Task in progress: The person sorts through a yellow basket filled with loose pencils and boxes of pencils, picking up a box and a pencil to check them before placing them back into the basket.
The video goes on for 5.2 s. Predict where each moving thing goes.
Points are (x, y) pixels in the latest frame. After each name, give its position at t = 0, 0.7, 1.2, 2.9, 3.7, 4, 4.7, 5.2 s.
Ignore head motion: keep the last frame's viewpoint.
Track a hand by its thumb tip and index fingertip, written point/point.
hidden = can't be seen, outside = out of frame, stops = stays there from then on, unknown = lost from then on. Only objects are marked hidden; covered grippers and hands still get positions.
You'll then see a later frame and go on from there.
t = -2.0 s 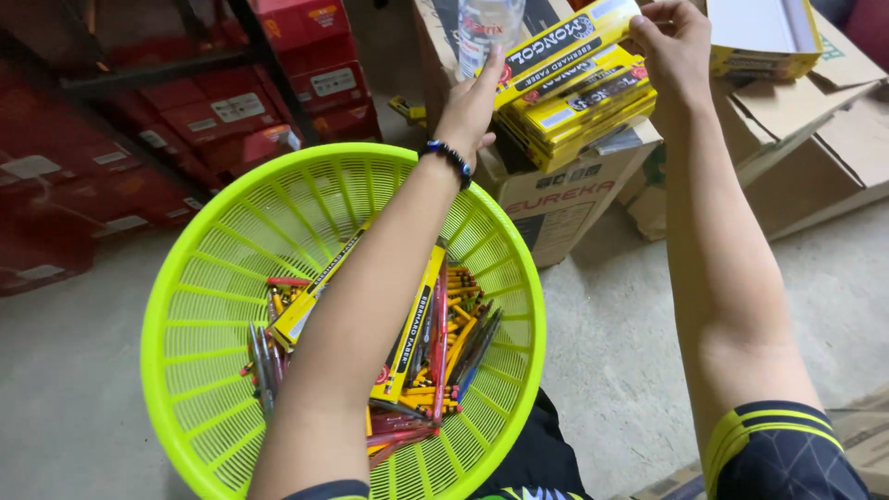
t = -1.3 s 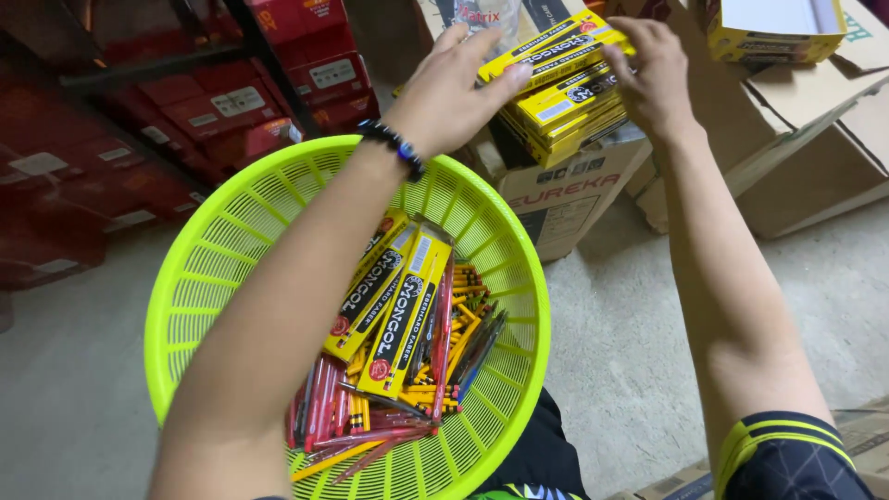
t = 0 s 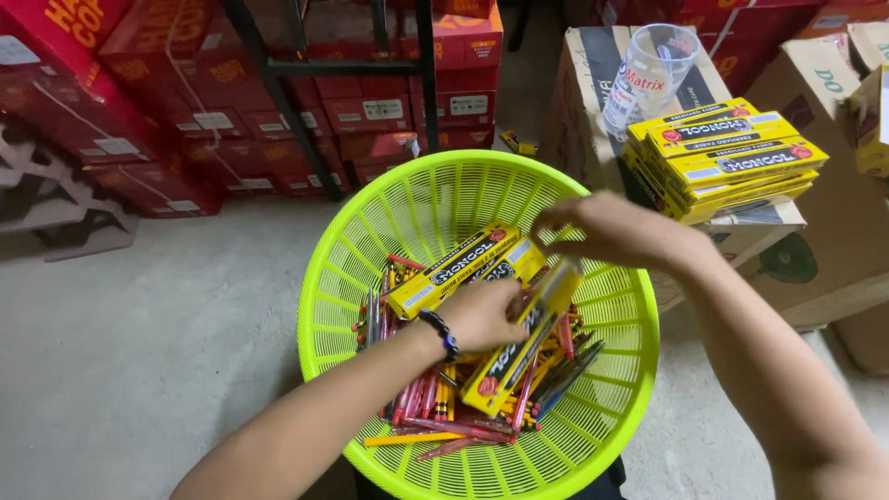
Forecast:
open-ended yellow Mongol pencil box: (521, 337) (433, 199) (428, 206) (428, 213) (435, 204) (433, 205) (432, 211) (437, 211)
yellow pencil: hidden hidden hidden hidden (467, 110) (477, 108) (461, 126) (459, 126)
left hand: (520, 329)/(507, 305) (427, 225)/(411, 218) (427, 239)/(413, 220) (408, 137)/(405, 132) (423, 153)/(423, 136) (423, 162)/(429, 148) (418, 173)/(424, 157) (429, 163)/(427, 158)
right hand: (551, 246)/(538, 220) (455, 195)/(446, 166) (436, 218)/(440, 203) (551, 106)/(536, 120) (458, 124)/(463, 106) (467, 127)/(469, 112) (457, 137)/(462, 119) (451, 142)/(456, 129)

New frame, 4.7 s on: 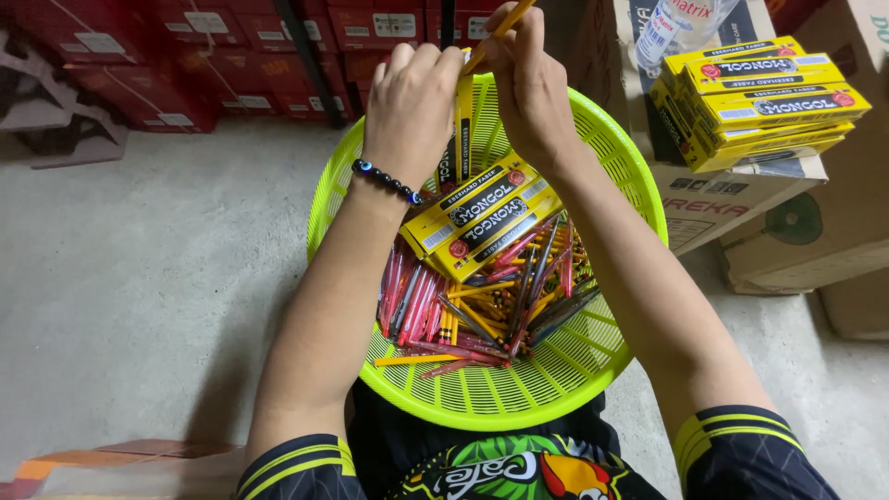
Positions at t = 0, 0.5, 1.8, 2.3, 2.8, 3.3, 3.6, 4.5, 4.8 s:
open-ended yellow Mongol pencil box: (457, 132) (465, 131) (463, 140) (469, 138) (469, 138) (469, 138) (469, 138) (476, 126) (475, 132)
yellow pencil: hidden hidden hidden hidden hidden (520, 77) (506, 59) (472, 17) hidden
left hand: (442, 87)/(450, 68) (457, 75)/(455, 69) (458, 79)/(465, 53) (469, 273)/(467, 273) (487, 307)/(486, 311) (424, 87)/(404, 78) (479, 7)/outside (465, 46)/(466, 35) (466, 50)/(464, 29)
right hand: (493, 45)/(503, 22) (486, 50)/(494, 33) (492, 69)/(492, 46) (519, 262)/(517, 263) (507, 303)/(503, 288) (633, 99)/(621, 103) outside/(558, 3) (485, 26)/outside (492, 37)/(501, 5)

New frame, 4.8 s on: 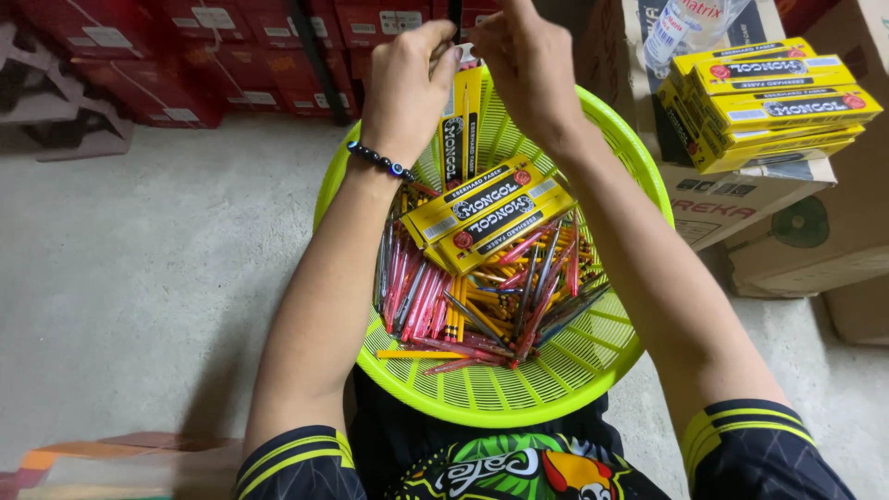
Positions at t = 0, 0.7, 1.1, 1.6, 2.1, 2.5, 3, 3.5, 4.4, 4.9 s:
open-ended yellow Mongol pencil box: (461, 128) (460, 106) stops
yellow pencil: hidden hidden (572, 231) outside outside outside hidden hidden hidden hidden
yellow pencil: hidden hidden hidden hidden hidden hidden hidden hidden (527, 90) outside
left hand: (456, 45)/(454, 24) (475, 286)/(477, 287) (534, 257)/(525, 254) outside outside outside (471, 21)/(463, 2) (481, 282)/(479, 284) (524, 90)/(516, 86) outside
right hand: (482, 33)/(490, 1) (516, 301)/(523, 295) (599, 231)/(596, 216) outside outside (460, 10)/outside (484, 30)/(478, 9) (506, 281)/(507, 270) (551, 91)/(545, 61) outside

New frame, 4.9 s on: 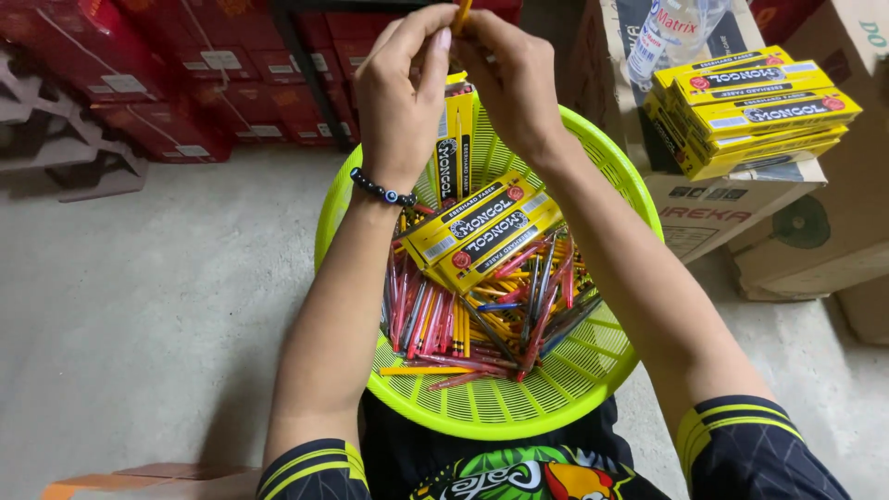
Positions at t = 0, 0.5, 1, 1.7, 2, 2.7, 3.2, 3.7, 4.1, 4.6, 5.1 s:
yellow pencil: (461, 17) (443, 24) hidden hidden hidden hidden hidden hidden hidden hidden hidden
yellow pencil: hidden hidden hidden hidden hidden (487, 8) (438, 29) (453, 25) (499, 37) (491, 41) (459, 54)
left hand: (443, 29)/(450, 6) (442, 59)/(437, 30) (475, 159)/(459, 154) (474, 373)/(459, 371) (485, 348)/(470, 346) (460, 56)/(476, 29) (441, 32)/(438, 18) (385, 34)/(384, 26) (459, 74)/(455, 65) (456, 84)/(449, 74) (447, 93)/(446, 75)
right hand: (457, 41)/(454, 22) (447, 60)/(440, 34) (483, 154)/(476, 126) (474, 329)/(467, 320) (480, 323)/(473, 313) outside (463, 59)/(459, 29) (539, 17)/(536, 12) (490, 55)/(484, 33) (481, 67)/(473, 42) (470, 85)/(472, 28)

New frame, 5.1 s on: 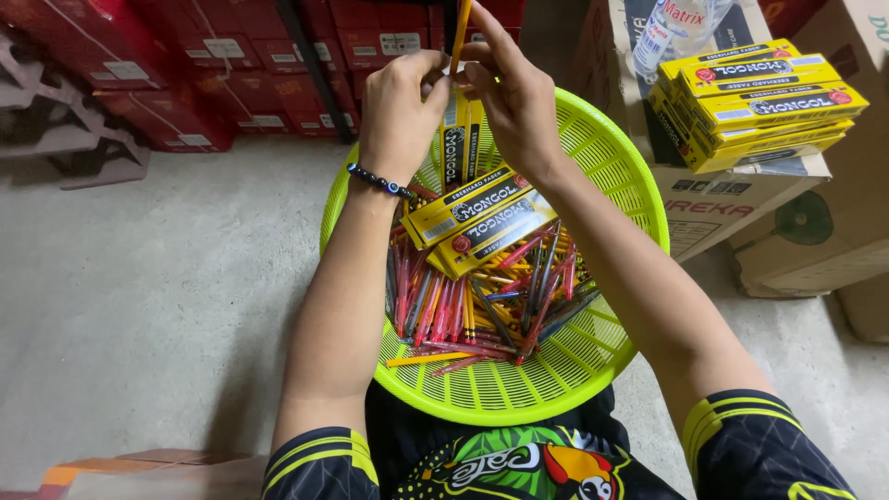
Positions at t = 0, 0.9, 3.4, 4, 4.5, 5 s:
open-ended yellow Mongol pencil box: (461, 135) (460, 155) hidden hidden (468, 138) (464, 135)
left hand: (447, 76)/(446, 56) (470, 310)/(473, 308) unknown
right hand: (471, 67)/(474, 5) (506, 308)/(510, 299) unknown

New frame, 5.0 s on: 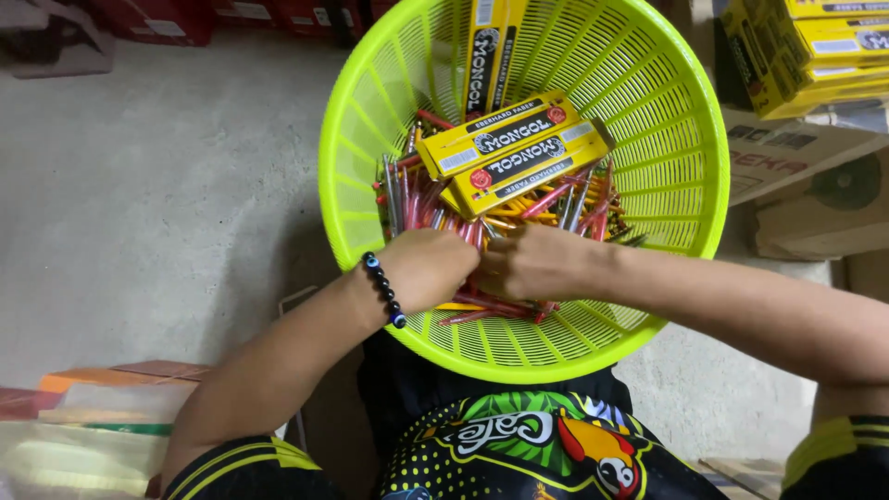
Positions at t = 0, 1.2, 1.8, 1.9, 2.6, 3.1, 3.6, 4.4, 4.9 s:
open-ended yellow Mongol pencil box: (490, 53) (490, 53) (517, 64) (523, 66) (520, 65) (517, 52) (509, 40) (501, 42) (501, 42)
left hand: (449, 272)/(451, 273) outside (516, 5)/outside (523, 7)/outside (518, 12)/outside (512, 23)/outside (503, 22)/outside (455, 237)/(448, 231) (438, 231)/(441, 233)
right hand: (507, 284)/(482, 278) outside outside outside outside outside outside (484, 259)/(435, 248) (479, 258)/(441, 249)

